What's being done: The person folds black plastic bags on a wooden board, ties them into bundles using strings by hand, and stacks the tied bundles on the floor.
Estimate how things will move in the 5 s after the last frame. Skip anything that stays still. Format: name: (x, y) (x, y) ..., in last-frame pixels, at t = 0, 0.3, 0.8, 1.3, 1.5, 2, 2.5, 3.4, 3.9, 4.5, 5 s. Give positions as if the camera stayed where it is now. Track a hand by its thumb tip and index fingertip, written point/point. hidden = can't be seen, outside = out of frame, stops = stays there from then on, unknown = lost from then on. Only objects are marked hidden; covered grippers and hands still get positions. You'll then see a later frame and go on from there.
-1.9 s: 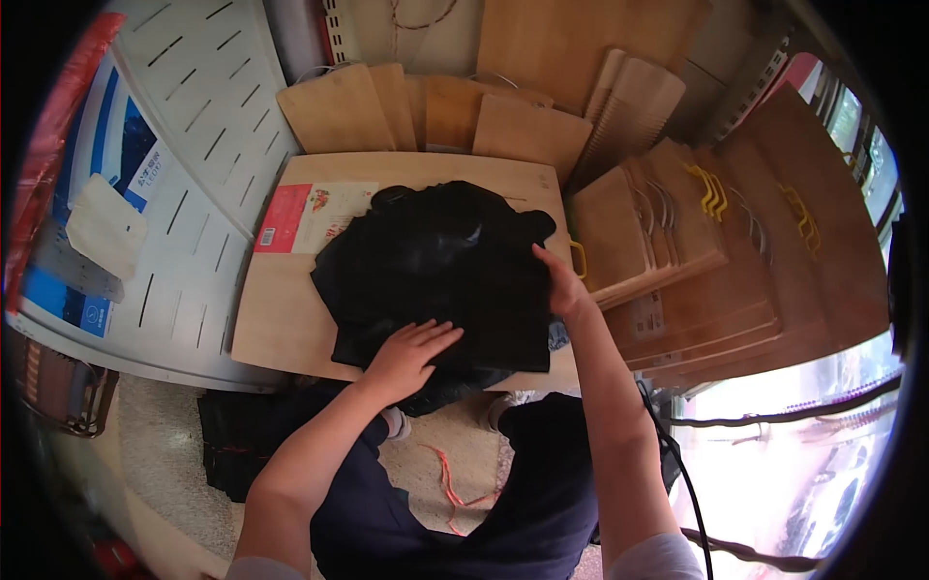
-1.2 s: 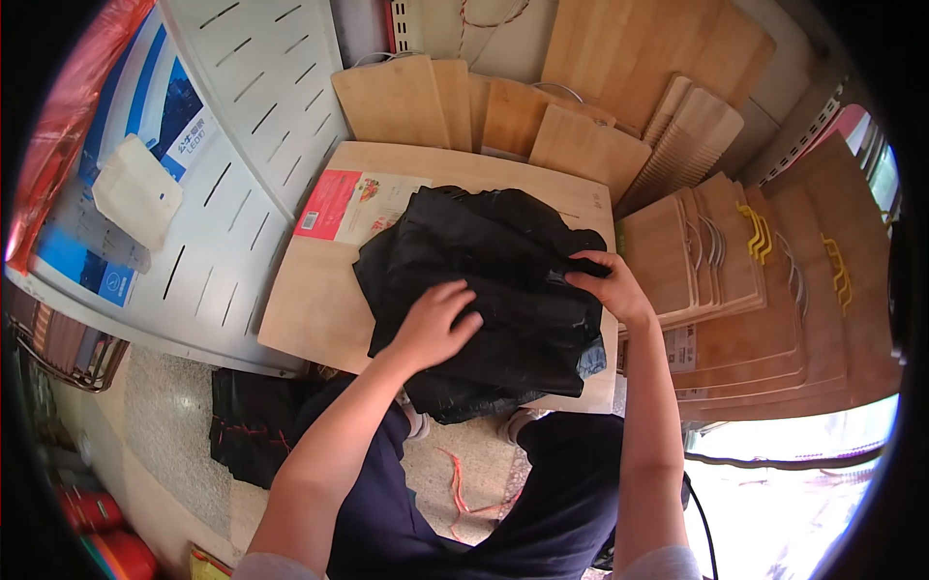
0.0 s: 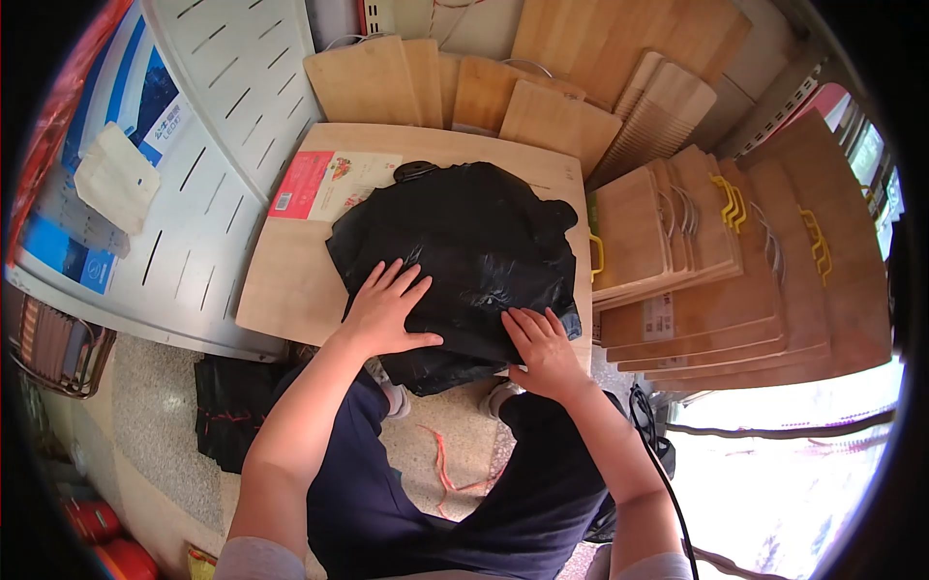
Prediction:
black plastic bag bundle: (462, 283) (464, 283) (466, 286) (464, 279) (464, 278) (476, 295) (448, 295) (452, 303) (430, 257) (483, 279) (466, 293)
red string: (440, 464) (440, 464) (440, 464) (440, 464) (440, 464) (440, 464) (440, 464) (441, 458) (428, 392) (528, 275) (482, 283)
left hand: (436, 344)/(430, 278) (418, 344)/(433, 284) (410, 321)/(423, 292) (402, 256)/(387, 243) (400, 263)/(386, 240) (445, 301)/(439, 269) (435, 301)/(413, 276) (440, 297)/(418, 288) (409, 260)/(416, 240) (479, 288)/(483, 279) (423, 267)/(417, 264)
right hand: (516, 364)/(508, 315) (528, 355)/(520, 311) (527, 340)/(521, 313) (547, 294)/(553, 283) (546, 292)/(558, 275) (551, 292)/(563, 273) (467, 471)/(467, 460) (437, 437)/(441, 438) (478, 345)/(474, 343) (522, 280)/(519, 280) (559, 271)/(558, 273)

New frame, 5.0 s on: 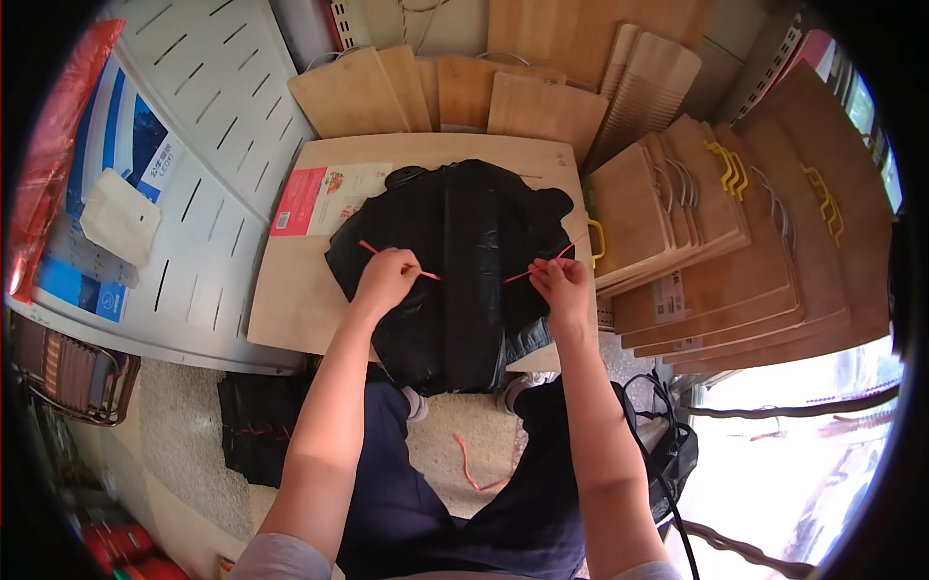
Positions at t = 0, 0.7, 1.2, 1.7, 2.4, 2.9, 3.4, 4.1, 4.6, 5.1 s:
black plastic bag bundle: (473, 278) (473, 278) (473, 278) (473, 278) (473, 278) (473, 278) (473, 278) (473, 278) (457, 307) (454, 285)
red string: (473, 280) (467, 272) (446, 298) (446, 286) (440, 291) (449, 270) (437, 287) (446, 295) (449, 306) (448, 286)
left hand: (416, 269)/(410, 268) (473, 272)/(468, 271) (455, 269)/(462, 274) (435, 278)/(434, 278) (449, 271)/(460, 277) (455, 296)/(454, 291) (450, 300)/(446, 295) (446, 301)/(446, 299) (435, 304)/(419, 287) (435, 277)/(438, 281)
right hand: (553, 260)/(552, 262) (462, 281)/(454, 275) (461, 293)/(456, 282) (475, 291)/(477, 289) (457, 290)/(452, 298) (469, 288)/(462, 294) (462, 298)/(460, 290) (464, 296)/(457, 299) (480, 295)/(487, 284) (473, 282)/(465, 276)

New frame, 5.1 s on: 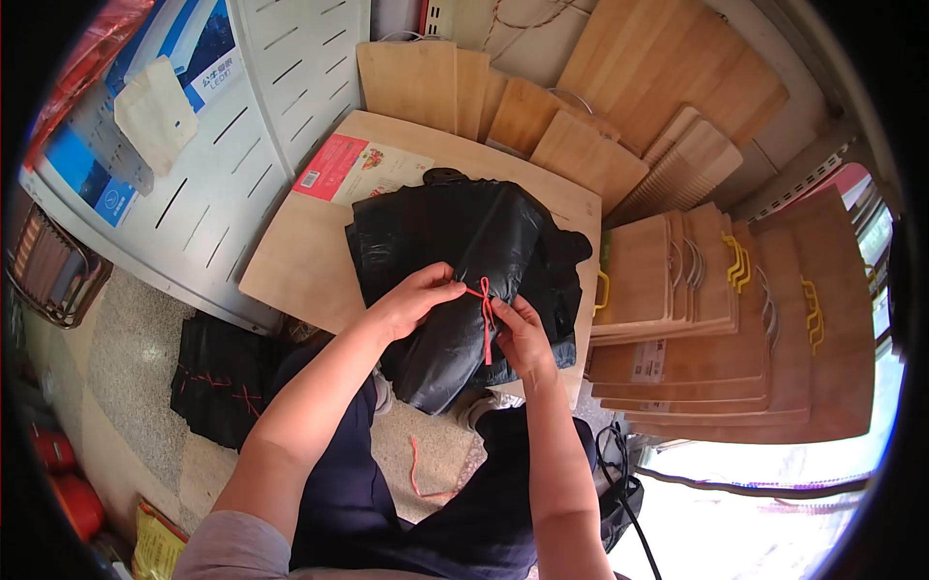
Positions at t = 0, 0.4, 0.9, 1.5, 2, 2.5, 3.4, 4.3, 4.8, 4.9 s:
black plastic bag bundle: (473, 297) (479, 297) (194, 431) (219, 385) (209, 381) stops
red string: (483, 299) (480, 301) (198, 434) (220, 384) (208, 382) stops
black plastic bag bundle: hidden (452, 272) (452, 272) (452, 272) (452, 272) (479, 287) (478, 277) (472, 273) stops
left hand: (465, 285)/(463, 289) (469, 326)/(464, 279) (190, 454)/(182, 423) (256, 428)/(241, 393) (333, 361)/(328, 321) (443, 354)/(433, 312) (438, 382)/(430, 339) (407, 238)/(403, 217) (390, 296)/(377, 260) (383, 279)/(376, 242)
right hand: (498, 300)/(491, 292) (514, 295)/(502, 292) (521, 295)/(503, 286) (516, 300)/(506, 290) (608, 323)/(604, 320) (570, 323)/(569, 321) (579, 305)/(575, 301) (437, 348)/(424, 353) (377, 361)/(364, 360) (404, 383)/(395, 374)

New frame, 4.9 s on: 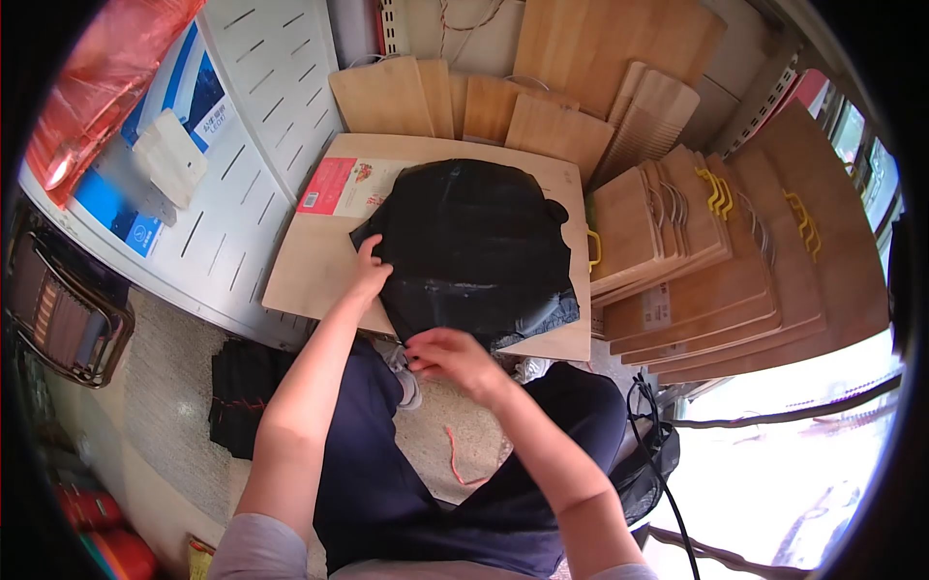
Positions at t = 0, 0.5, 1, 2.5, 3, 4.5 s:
left hand: (390, 271)/(378, 241) (428, 316)/(428, 282) (435, 311)/(436, 288) (408, 267)/(408, 258) (391, 314)/(410, 295) (448, 292)/(463, 263)
right hand: (418, 347)/(410, 343) (515, 318)/(515, 288) (486, 331)/(489, 283) (527, 267)/(529, 245) (536, 321)/(518, 300) (567, 274)/(553, 299)

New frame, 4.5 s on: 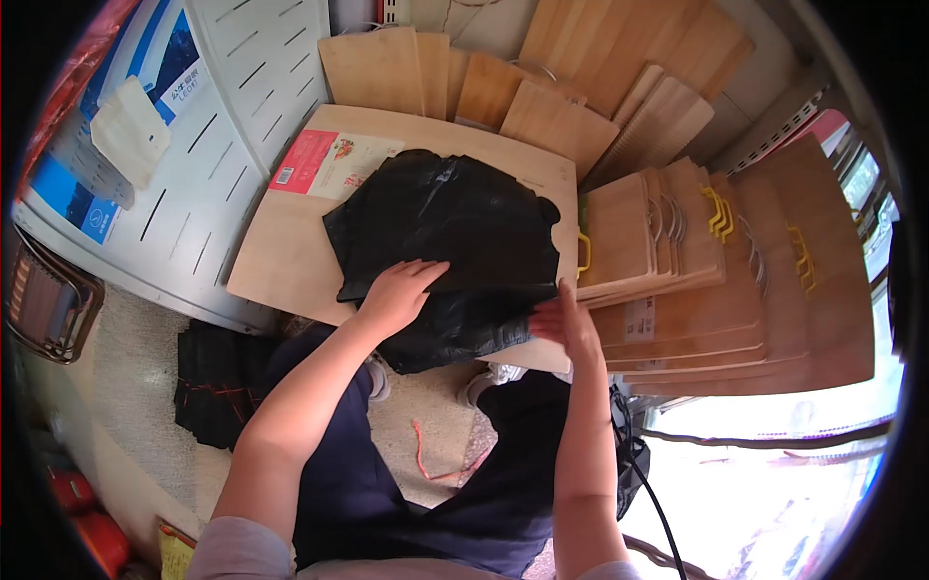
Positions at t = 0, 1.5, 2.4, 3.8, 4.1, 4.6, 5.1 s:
black plastic bag bundle: (453, 244) (454, 255) (459, 269) (468, 257) (464, 269) (456, 266) (451, 264)
left hand: (425, 293)/(444, 264) (437, 310)/(435, 249) (422, 317)/(450, 276) (429, 262)/(449, 229) unknown
right hand: (557, 283)/(537, 308) (502, 339)/(506, 291) (532, 328)/(518, 288) (541, 261)/(556, 245) (493, 281)/(511, 247) (431, 381)/(438, 371) (419, 433)/(420, 436)

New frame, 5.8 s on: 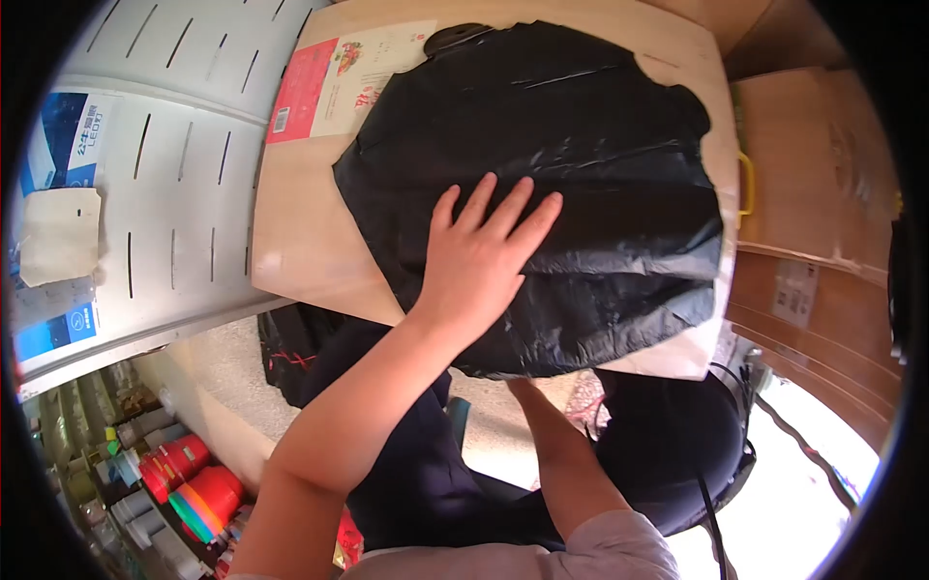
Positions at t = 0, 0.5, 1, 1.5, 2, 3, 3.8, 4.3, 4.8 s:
black plastic bag bundle: (559, 229) (575, 227) (541, 282) (554, 285) (544, 293) stops
red string: (510, 470) (486, 547) (557, 440) (627, 268) (535, 279) (526, 352) (509, 388) (525, 301) (523, 305)
left hand: (510, 266)/(558, 197) (488, 241)/(494, 185) (509, 285)/(550, 283) (539, 293)/(503, 275) (428, 198)/(419, 198) (506, 239)/(518, 220) (488, 197)/(532, 197) (523, 227)/(531, 220) (450, 231)/(449, 235)
right hand: (502, 366)/(506, 348) (462, 468)/(466, 459) (621, 202)/(610, 202) (672, 192)/(661, 195) (659, 201)/(654, 184) (527, 241)/(526, 218) (540, 241)/(520, 243) (539, 235)/(540, 228) (591, 247)/(591, 237)

